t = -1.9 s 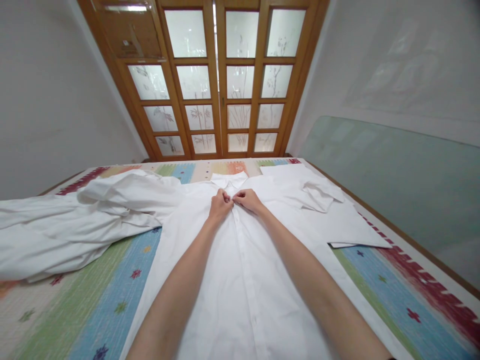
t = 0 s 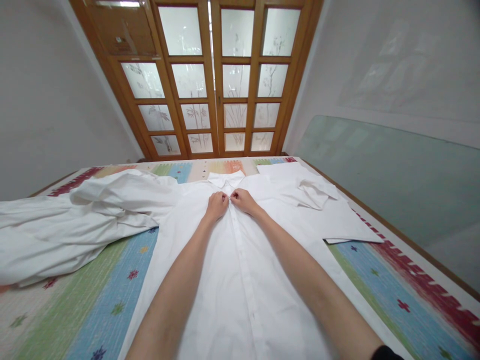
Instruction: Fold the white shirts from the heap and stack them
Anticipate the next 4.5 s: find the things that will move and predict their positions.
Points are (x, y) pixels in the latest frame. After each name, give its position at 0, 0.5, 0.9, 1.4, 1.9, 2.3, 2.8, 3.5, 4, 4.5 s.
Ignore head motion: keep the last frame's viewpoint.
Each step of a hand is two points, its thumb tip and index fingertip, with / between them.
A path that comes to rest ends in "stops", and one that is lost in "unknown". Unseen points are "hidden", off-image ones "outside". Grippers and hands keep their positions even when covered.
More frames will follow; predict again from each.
left hand: (225, 198)/(227, 201) (225, 198)/(227, 201) (226, 199)/(228, 200) (226, 198)/(227, 201) (226, 197)/(228, 200) (225, 198)/(227, 196) (226, 200)/(229, 194) (225, 211)/(228, 201) (230, 214)/(236, 208) (231, 217)/(238, 215)
right hand: (232, 199)/(231, 200) (232, 199)/(231, 200) (231, 199)/(231, 200) (232, 199)/(231, 200) (230, 198)/(230, 199) (230, 198)/(231, 198) (233, 201)/(232, 199) (255, 200)/(259, 191) (256, 201)/(255, 193) (229, 200)/(224, 196)

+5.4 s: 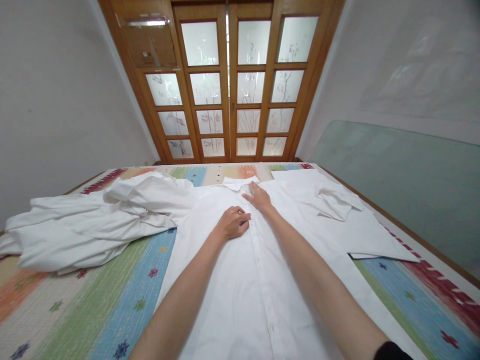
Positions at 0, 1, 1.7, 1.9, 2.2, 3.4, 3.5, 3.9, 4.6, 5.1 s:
left hand: (247, 222)/(252, 222) (248, 227)/(252, 218) (247, 228)/(248, 220) (247, 229)/(247, 227) (252, 228)/(251, 229) (247, 224)/(248, 229) (247, 224)/(249, 228) (248, 226)/(250, 235) (248, 228)/(247, 235) (252, 230)/(248, 230)
right hand: (243, 195)/(248, 186) (244, 197)/(260, 185) (248, 226)/(253, 227) (246, 222)/(252, 226) (254, 222)/(255, 229) (254, 224)/(258, 230) (254, 224)/(258, 230) (253, 224)/(256, 230) (250, 228)/(255, 231) (252, 227)/(259, 229)

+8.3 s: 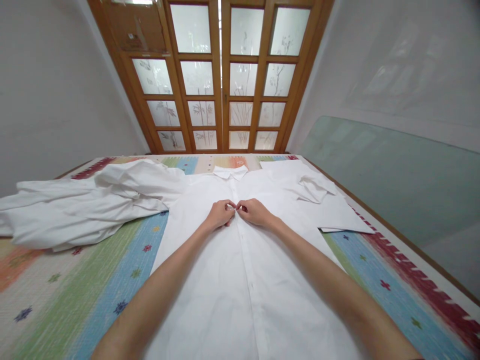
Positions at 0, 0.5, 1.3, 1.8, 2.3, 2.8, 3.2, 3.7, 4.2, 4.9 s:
left hand: (232, 212)/(237, 209) (230, 213)/(236, 209) (235, 243)/(232, 250) (239, 241)/(239, 239) (240, 240)/(241, 241) (242, 238)/(236, 245) (241, 241)/(237, 250) (239, 239)/(236, 247) (241, 240)/(239, 247) (242, 237)/(235, 243)
right hand: (240, 211)/(235, 210) (239, 210)/(239, 209) (237, 243)/(246, 240) (247, 236)/(246, 241) stops

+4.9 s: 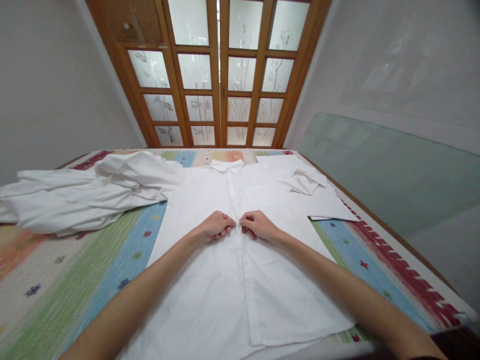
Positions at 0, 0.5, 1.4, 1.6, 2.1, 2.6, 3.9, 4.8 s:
right hand: (241, 223)/(241, 229) (238, 226)/(241, 229) (241, 221)/(243, 227) (241, 223)/(242, 228) (240, 224)/(240, 229) (241, 224)/(241, 227) (240, 224)/(239, 225) (244, 238)/(239, 230)

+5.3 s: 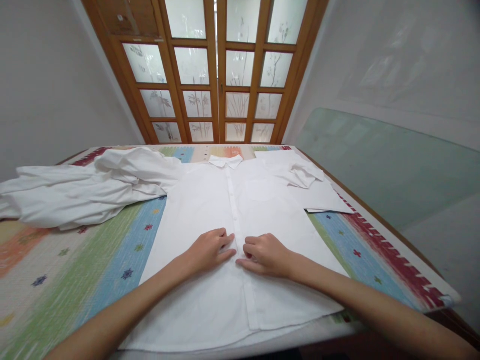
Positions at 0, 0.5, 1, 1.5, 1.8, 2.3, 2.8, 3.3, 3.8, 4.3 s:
left hand: (235, 252)/(234, 247) (234, 259)/(242, 262) (240, 261)/(243, 260) (237, 260)/(240, 264) (237, 259)/(239, 265) (239, 259)/(239, 265) (242, 256)/(237, 262) (241, 255)/(236, 261) (238, 256)/(234, 260) (237, 255)/(236, 259)
right hand: (240, 262)/(251, 263) (246, 256)/(247, 261) (253, 260)/(249, 262) (252, 260)/(248, 263) (250, 260)/(248, 263) (250, 258)/(246, 262) (248, 259)/(246, 261) (246, 257)/(245, 259) (243, 255)/(243, 255) (243, 255)/(242, 255)

